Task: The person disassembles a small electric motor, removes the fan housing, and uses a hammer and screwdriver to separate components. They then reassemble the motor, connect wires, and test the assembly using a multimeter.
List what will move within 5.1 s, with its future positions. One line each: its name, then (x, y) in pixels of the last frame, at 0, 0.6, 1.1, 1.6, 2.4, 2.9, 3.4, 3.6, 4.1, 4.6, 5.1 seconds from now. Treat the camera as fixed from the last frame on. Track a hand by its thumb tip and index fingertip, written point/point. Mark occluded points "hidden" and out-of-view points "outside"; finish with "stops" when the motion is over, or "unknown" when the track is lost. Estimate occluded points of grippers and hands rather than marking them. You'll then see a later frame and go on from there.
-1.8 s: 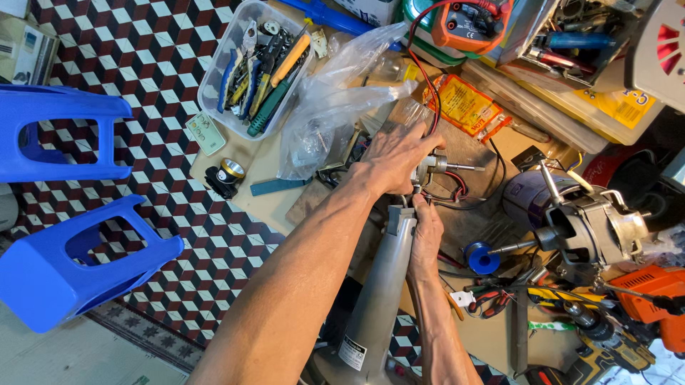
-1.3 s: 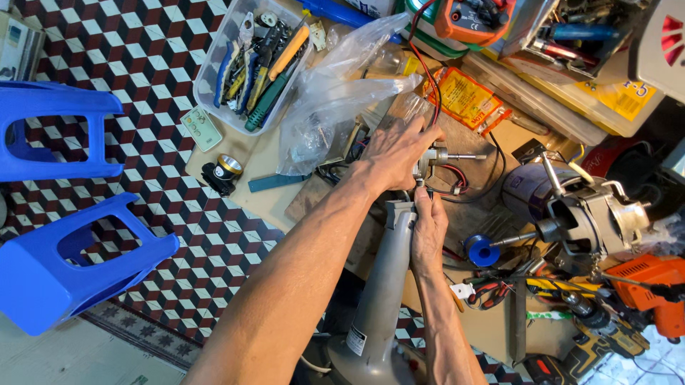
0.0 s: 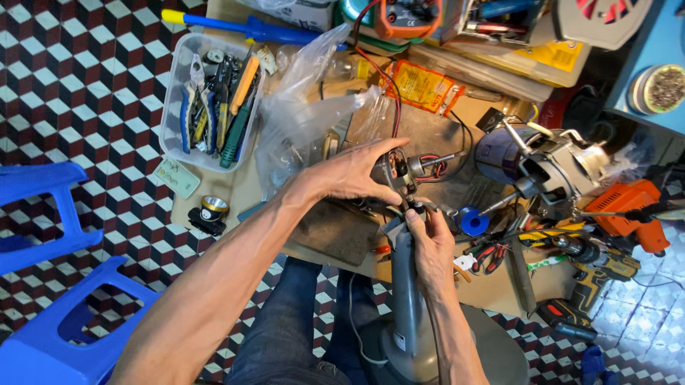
grey fan stand with base: (412, 321) outside (555, 367) (542, 353) (508, 332) (566, 342) (562, 324) (562, 323) (565, 334) (557, 337) (555, 333)
small silver fan motor: (396, 171) (446, 220) (440, 191) (423, 181) (410, 176) (441, 171) (436, 155) (431, 157) (428, 162) (429, 167) (423, 168)
left hand: (396, 206)/(406, 138) (416, 245)/(471, 192) (403, 202)/(455, 167) (403, 211)/(412, 148) (434, 182)/(379, 165) (442, 185)/(421, 165) (423, 170)/(414, 164) (418, 182)/(403, 181) (417, 212)/(416, 197) (424, 205)/(427, 198) (415, 204)/(392, 183)
right hand: (410, 215)/(409, 204) (468, 263)/(502, 236) (441, 232)/(472, 215) (433, 229)/(459, 212) (439, 274)/(449, 246) (471, 276)/(494, 247) (476, 256)/(506, 228) (474, 262)/(501, 230) (478, 267)/(500, 237) (479, 271)/(499, 240) (469, 269)/(501, 241)

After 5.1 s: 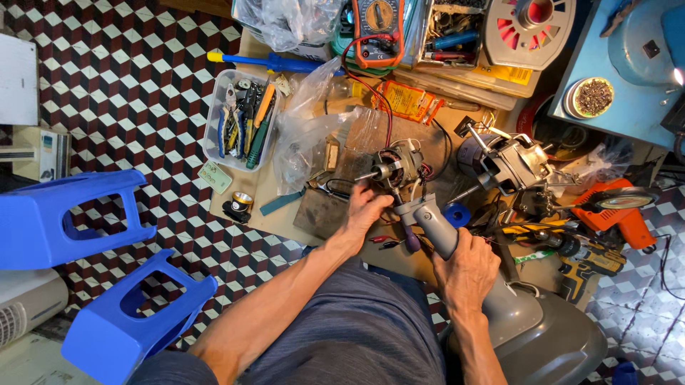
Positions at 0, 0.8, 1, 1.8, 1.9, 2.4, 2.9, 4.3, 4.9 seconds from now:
left hand: (389, 197)/(375, 181) (355, 172)/(371, 177) (360, 169)/(377, 173) (384, 162)/(376, 161) (384, 163)/(376, 162) (369, 159)/(382, 164) (363, 160)/(378, 163) (366, 165)/(376, 165) (408, 186)/(382, 147)
right hand: (436, 254)/(461, 229) (428, 259)/(445, 228) (429, 256)/(449, 228) (438, 253)/(458, 227) stops

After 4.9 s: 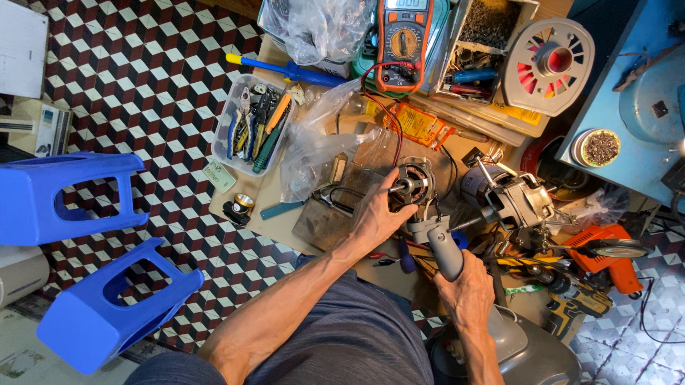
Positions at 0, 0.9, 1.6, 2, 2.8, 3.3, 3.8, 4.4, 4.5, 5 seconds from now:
grey fan stand with base: (503, 332) (502, 333) (492, 326) (492, 327) (488, 326) (488, 322) (489, 323) (485, 324) (487, 325) (525, 305)
small silver fan motor: (412, 183) (412, 184) (402, 191) (398, 191) (390, 193) (390, 190) stops
left hand: (416, 208)/(394, 167) (388, 199)/(386, 189) (351, 211)/(346, 210) (345, 200)/(346, 220) (357, 209)/(351, 190) (386, 213)/(374, 176) (386, 216)/(379, 173) (386, 220)/(381, 174) (386, 220)/(381, 174) (389, 216)/(383, 167)
right hand: (439, 275)/(460, 252) (438, 276)/(460, 252) (427, 279)/(446, 252) (424, 278)/(444, 252) (421, 278)/(440, 250) (421, 278)/(439, 250) (421, 278)/(437, 249) (421, 277)/(435, 250) (421, 277)/(435, 249) (442, 270)/(450, 237)

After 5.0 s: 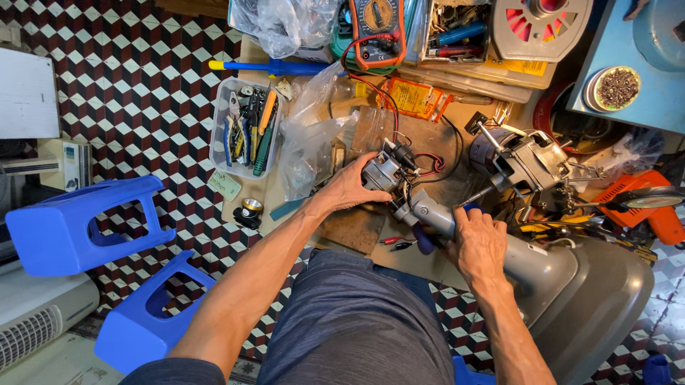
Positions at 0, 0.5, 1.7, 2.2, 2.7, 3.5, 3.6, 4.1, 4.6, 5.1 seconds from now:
grey fan stand with base: (541, 273) (532, 276) (528, 275) (516, 277) (532, 289) (548, 281) (562, 282) (559, 267) (545, 255) (529, 252)
small silver fan motor: (386, 171) (387, 164) (382, 158) (380, 155) (380, 154) (360, 165) (361, 166) (385, 133) (383, 135) (380, 142)
left hand: (386, 200)/(375, 151) (392, 191)/(378, 157) (394, 180)/(381, 168) (396, 179)/(373, 155) (394, 175)/(378, 165) (383, 158)/(384, 169) (382, 159)/(383, 167) (397, 155)/(383, 121) (399, 158)/(376, 119) (395, 163)/(371, 126)
right hand: (449, 247)/(454, 213) (445, 241)/(451, 209) (437, 227)/(422, 218) (425, 226)/(421, 217) (481, 254)/(492, 236) (463, 221)/(491, 196) (475, 219)/(514, 202) (509, 231)/(520, 220) (510, 229)/(518, 219) (499, 228)/(494, 217)

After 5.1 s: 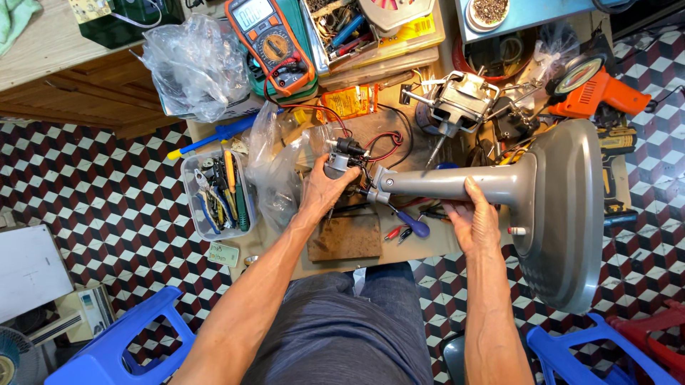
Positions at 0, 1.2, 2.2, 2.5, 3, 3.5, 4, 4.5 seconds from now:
grey fan stand with base: (514, 192) (504, 205) (530, 163) (520, 172) (526, 169) stops
purple-handled screwdriver: (410, 221) (410, 221) (410, 221) (410, 221) (410, 221) (437, 241) (469, 224) (464, 210)
left hand: (357, 172)/(326, 155) (357, 176)/(328, 153) (365, 167)/(333, 151) (359, 167)/(329, 150) (352, 164)/(323, 149) (396, 219)/(397, 223) (412, 196)/(413, 193) (404, 193)/(404, 192)
right hand: (471, 182)/(466, 178) (463, 197)/(474, 187) (487, 157)/(482, 155) (484, 164)/(473, 162) (424, 221)/(432, 213) (440, 250)/(445, 243) (477, 230)/(477, 220) (475, 214)/(473, 205)

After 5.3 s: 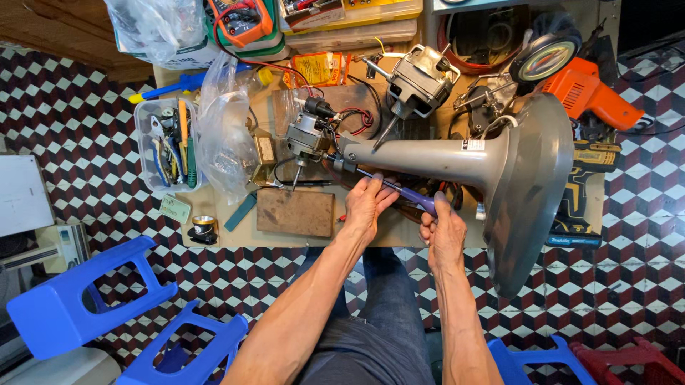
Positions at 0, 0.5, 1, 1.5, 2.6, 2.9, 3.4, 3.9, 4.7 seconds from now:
grey fan stand with base: (488, 166) (488, 166) (488, 166) (488, 166) (488, 166) (488, 166) (497, 165) (505, 139) (506, 142)
purple-handled screwdriver: (410, 195) (413, 193) (418, 197) (360, 268) (374, 192) stops
thin dark metal rod: hidden hidden hidden hidden (374, 225) (407, 238) (487, 281) (525, 294) (530, 288)
left hand: (377, 176)/(384, 178) (380, 168)/(388, 171) (377, 170)/(387, 171) (350, 215)/(354, 210) (366, 211)/(377, 214) (407, 225)/(415, 222) (493, 252)/(500, 266) (530, 257)/(530, 270) (471, 250)/(502, 264)
right hand: (442, 195)/(430, 210) (446, 204)/(435, 203) (448, 207)/(438, 217) (360, 280)/(361, 265) (544, 259)/(542, 258) (524, 215)/(520, 201) (526, 227)/(529, 207) (524, 239)/(525, 232) (451, 256)/(456, 262)

